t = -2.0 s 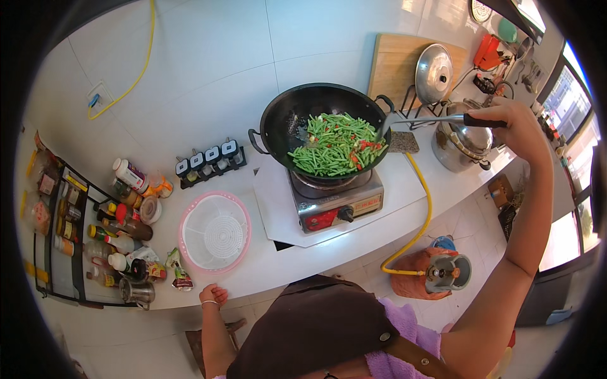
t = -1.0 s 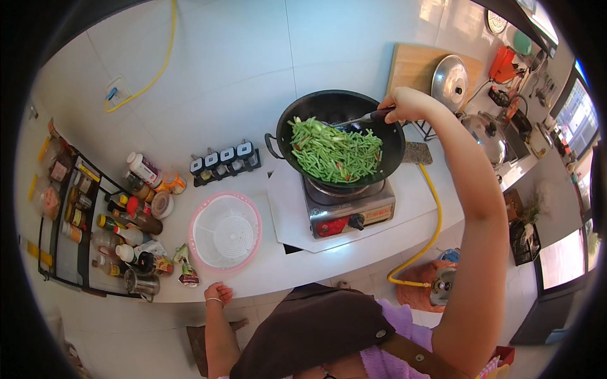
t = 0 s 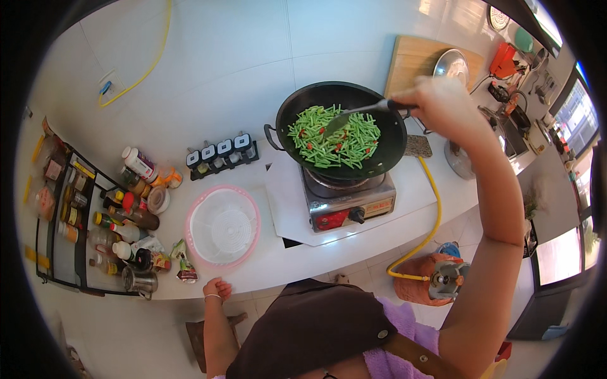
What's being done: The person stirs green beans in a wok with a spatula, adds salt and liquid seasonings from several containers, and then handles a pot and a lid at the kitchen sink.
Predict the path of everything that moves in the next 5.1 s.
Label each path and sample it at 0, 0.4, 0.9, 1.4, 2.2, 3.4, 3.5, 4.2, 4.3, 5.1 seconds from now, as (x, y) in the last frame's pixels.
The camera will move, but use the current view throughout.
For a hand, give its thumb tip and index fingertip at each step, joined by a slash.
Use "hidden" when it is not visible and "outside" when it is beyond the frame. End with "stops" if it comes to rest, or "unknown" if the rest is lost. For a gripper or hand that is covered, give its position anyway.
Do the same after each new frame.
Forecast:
metal spatula with black handle: (365, 109) (338, 103) (446, 126) (395, 118) (377, 148) stops
cut green beans with chili: (334, 137) (341, 137) (352, 145) (335, 138) (328, 138) stops
green and red seasoning packet: (183, 262) (183, 262) (183, 262) (183, 262) (182, 259) (74, 250) (73, 251) (75, 259) stops
sauce jar with black lid: (154, 261) (154, 261) (154, 261) (154, 261) (154, 261) (154, 261) (154, 261) (158, 255) (159, 254) (42, 227)
left hand: (219, 278)/(222, 283) (218, 275)/(221, 280) (218, 277)/(222, 282) (218, 276)/(222, 281) (202, 272)/(196, 273) (80, 262)/(76, 263) (77, 261)/(74, 262) (163, 259)/(141, 242) (164, 259)/(142, 244) (43, 225)/(25, 216)
right hand: (417, 108)/(403, 100) (365, 100)/(349, 102) (497, 138)/(480, 124) (442, 129)/(428, 114) (389, 224)/(381, 212) (316, 281)/(311, 274) (316, 282)/(311, 276) (312, 291)/(307, 282) (313, 289)/(307, 281) (315, 294)/(313, 285)

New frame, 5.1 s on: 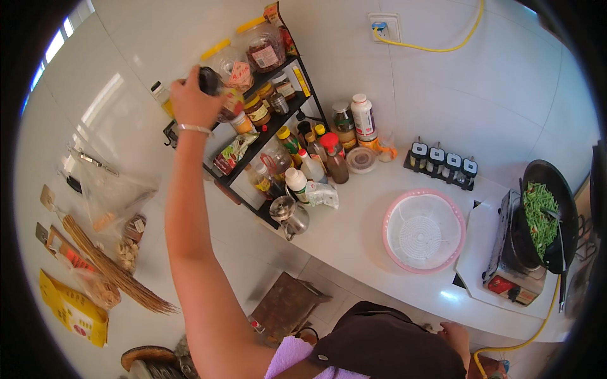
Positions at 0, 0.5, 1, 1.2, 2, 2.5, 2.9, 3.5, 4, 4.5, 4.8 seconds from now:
sauce jar with black lid: (221, 95) (207, 95) (214, 99) (211, 97) (206, 92) stops
white colander with pink rim: (424, 231) (424, 231) (424, 231) (424, 231) (401, 231) (375, 226) (368, 221) stops
flip-lid jar of salt: (452, 166) (452, 166) (452, 166) (452, 166) (452, 166) (452, 166) (452, 166) (446, 160) (464, 186) (500, 266) (504, 268)
left hand: (225, 94)/(201, 69) (205, 80)/(186, 74) (205, 87)/(191, 71) (201, 84)/(190, 65) (361, 239)/(357, 242) (361, 225)/(357, 216) (441, 190)/(437, 194) (441, 162)/(443, 171) (445, 191)/(444, 202) (467, 262)/(458, 271) (473, 263)/(461, 272)
right hand: (439, 334)/(443, 327) (435, 343)/(439, 336) (434, 342)/(438, 336) (435, 341)/(438, 337) (457, 344)/(458, 338) (474, 340)/(475, 331) (457, 335)/(456, 328) (454, 334)/(453, 330) (512, 305)/(508, 304) (493, 264)/(499, 266) (499, 272)/(501, 270)

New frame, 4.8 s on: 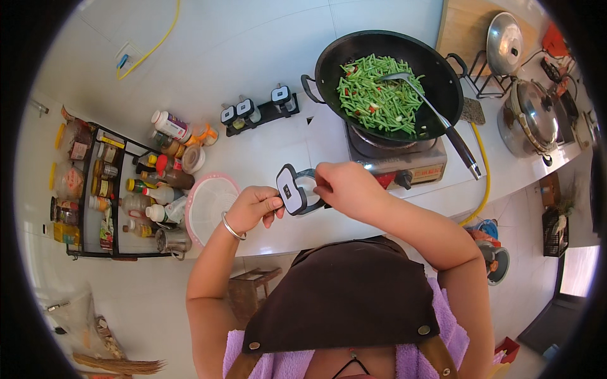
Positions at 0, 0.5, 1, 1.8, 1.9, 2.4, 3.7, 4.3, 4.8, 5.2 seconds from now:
flip-lid jar of salt: (301, 191) (311, 183) (317, 161) (303, 151) (298, 152) (289, 149) (261, 103) stops
flip-lid jar of white crystals: (247, 111) (247, 111) (247, 111) (247, 111) (247, 111) (247, 111) (247, 111) (246, 111) (244, 119) (279, 150)
small white plastic spoon: (309, 182) (319, 166) (335, 149) (392, 22) (396, 14) (344, 85) hidden hidden hidden hidden
left hand: (281, 199)/(278, 213) (289, 187)/(284, 203) (292, 161)/(292, 181) (281, 155)/(285, 176) (277, 158)/(281, 178) (276, 158)/(282, 176) (261, 108)/(272, 116) (246, 112)/(254, 120) (236, 133)/(243, 142) (262, 158)/(259, 171)
right hand: (320, 190)/(324, 185) (328, 180)/(332, 179) (349, 140)/(353, 147) (406, 19)/(408, 27) (408, 11)/(411, 18) (367, 80)/(367, 86) (346, 203)/(343, 199) (339, 204)/(336, 200) (307, 144)/(314, 151) (298, 144)/(310, 148)

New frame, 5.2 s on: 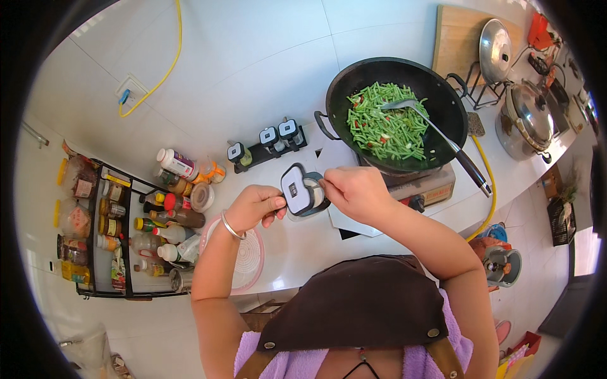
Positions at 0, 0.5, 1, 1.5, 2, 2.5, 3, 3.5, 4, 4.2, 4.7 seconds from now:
metal spatula with black handle: (442, 135) (442, 135) (442, 135) (442, 135) (442, 135) (442, 135) (442, 135) (442, 135) (442, 135) (442, 135) (436, 107)
flip-lid jar of white crystals: (304, 191) (341, 164) (339, 156) (338, 160) (347, 152) (333, 157) (318, 169) (250, 149) stops
small gray seasoning spoon: (317, 182) (363, 148) (400, 62) (353, 158) (372, 132) (403, 74) (334, 151) hidden hidden hidden hidden
left hand: (285, 199)/(282, 212) (312, 156)/(311, 177) (310, 151)/(310, 174) (316, 162)/(314, 181) (321, 148)/(323, 170) (309, 156)/(313, 177) (292, 169)/(304, 186) (247, 153)/(260, 163) (249, 148)/(263, 155) (256, 157)/(261, 164) (284, 183)/(280, 182)
right hand: (323, 184)/(333, 186) (387, 133)/(390, 152) (416, 60)/(419, 69) (359, 147)/(367, 160) (397, 115)/(401, 133) (429, 66)/(428, 83) (340, 145)/(353, 160) (362, 230)/(364, 230) (397, 224)/(396, 222) (452, 189)/(454, 173) (472, 146)/(462, 119)

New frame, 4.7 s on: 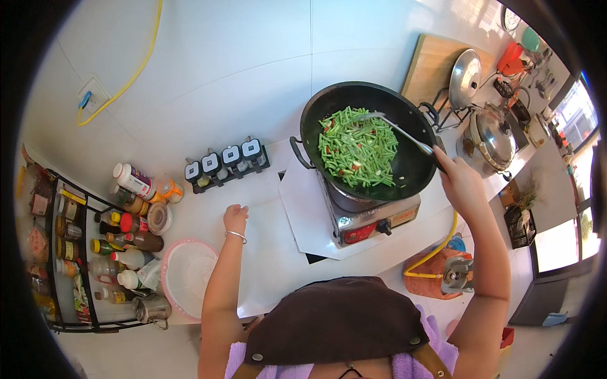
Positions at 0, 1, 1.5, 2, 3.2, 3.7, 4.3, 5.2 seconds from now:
metal spatula with black handle: (410, 136) (420, 119) (403, 120) (381, 126) (361, 114) (470, 142) (421, 108) (422, 145)
cut green beans with chili: (358, 147) (353, 144) (355, 151) (368, 161) (363, 147) (381, 151) (358, 144) (365, 153)
left hand: (246, 206)/(241, 205) (266, 242)/(251, 231) (269, 251)/(253, 231) (265, 249)/(252, 229) (265, 251)/(251, 229) (265, 255)/(251, 231) (265, 255)/(251, 230) (192, 179)/(195, 184)
right hand: (445, 176)/(437, 150) (472, 139)/(462, 126) (451, 124)/(438, 113) (439, 119)/(415, 108) (407, 99)/(384, 100) (526, 167)/(512, 147) (467, 132)/(457, 112) (455, 187)/(448, 163)

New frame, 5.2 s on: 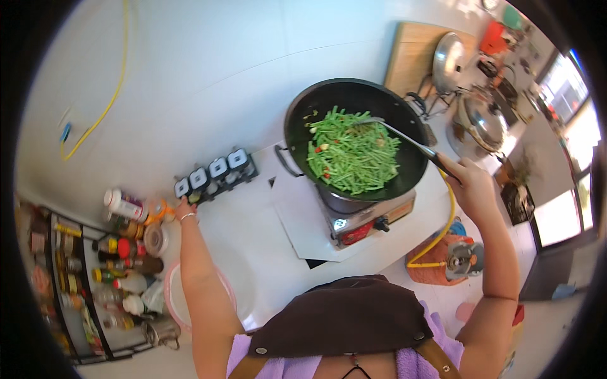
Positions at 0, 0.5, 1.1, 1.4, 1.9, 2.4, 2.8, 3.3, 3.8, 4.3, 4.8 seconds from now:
metal spatula with black handle: (413, 141) (407, 165) (403, 162) stops
flip-lid jar of yellow granules: (184, 190) (185, 189) (228, 225) (330, 275) (362, 265) (355, 264) (350, 263) (338, 267) (314, 254) (270, 244) (177, 199)
small metal spoon: hidden hidden hidden (304, 244) (319, 242) (328, 232) (340, 213) (389, 103) (385, 137) (283, 208) hidden
left hand: (183, 194)/(187, 200) (183, 188)/(190, 193) (195, 231)/(203, 231) (258, 265)/(260, 268) (282, 255)/(276, 263) (277, 248)/(274, 255) (279, 246)/(277, 255) (280, 253)/(278, 260) (275, 246)/(275, 256) (241, 240)/(254, 250) (173, 200)/(186, 204)
right hand: (450, 180)/(441, 156) (451, 209)/(454, 185) (358, 243)/(360, 240) (310, 247)/(323, 244) (324, 248)/(334, 253) (348, 219)/(351, 237) (372, 193)/(370, 213) (409, 100)/(414, 116) (415, 130)/(412, 151) (305, 225)/(319, 226) (378, 253)/(377, 251)

